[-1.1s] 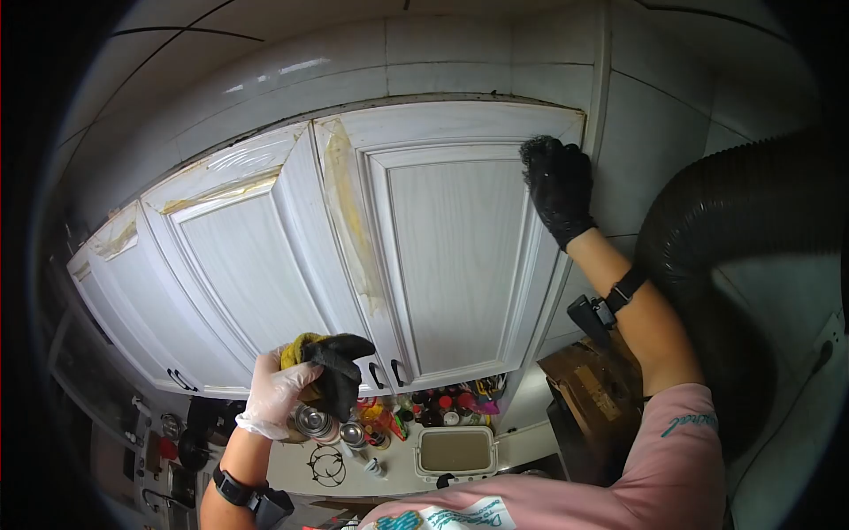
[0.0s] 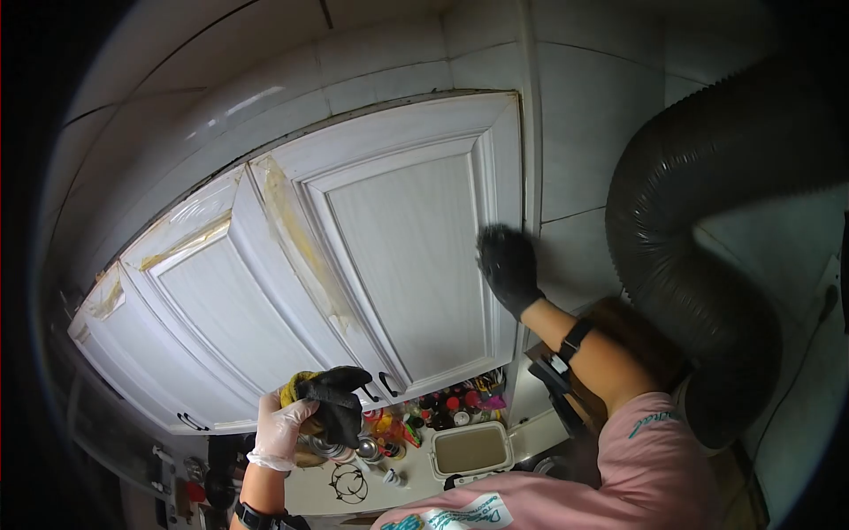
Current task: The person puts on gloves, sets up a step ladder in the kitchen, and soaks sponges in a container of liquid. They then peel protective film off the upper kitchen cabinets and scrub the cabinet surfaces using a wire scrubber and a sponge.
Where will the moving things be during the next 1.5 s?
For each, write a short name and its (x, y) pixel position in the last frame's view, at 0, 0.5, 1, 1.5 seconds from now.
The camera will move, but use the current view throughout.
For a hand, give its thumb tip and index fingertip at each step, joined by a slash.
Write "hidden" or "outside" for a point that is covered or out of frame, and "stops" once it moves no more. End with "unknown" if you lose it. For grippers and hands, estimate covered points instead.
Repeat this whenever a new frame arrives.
steel wire scrubber: (495, 241) (494, 254) (339, 179) (297, 152)
yellow and dark gray sponge cloths: (329, 399) (334, 406) (317, 418) (296, 427)
left hand: (317, 400)/(320, 384) (323, 405)/(327, 393) (305, 416)/(308, 412) (291, 430)/(293, 421)
right hand: (480, 249)/(484, 234) (489, 259)/(483, 244) (330, 188)/(335, 173) (298, 163)/(286, 150)

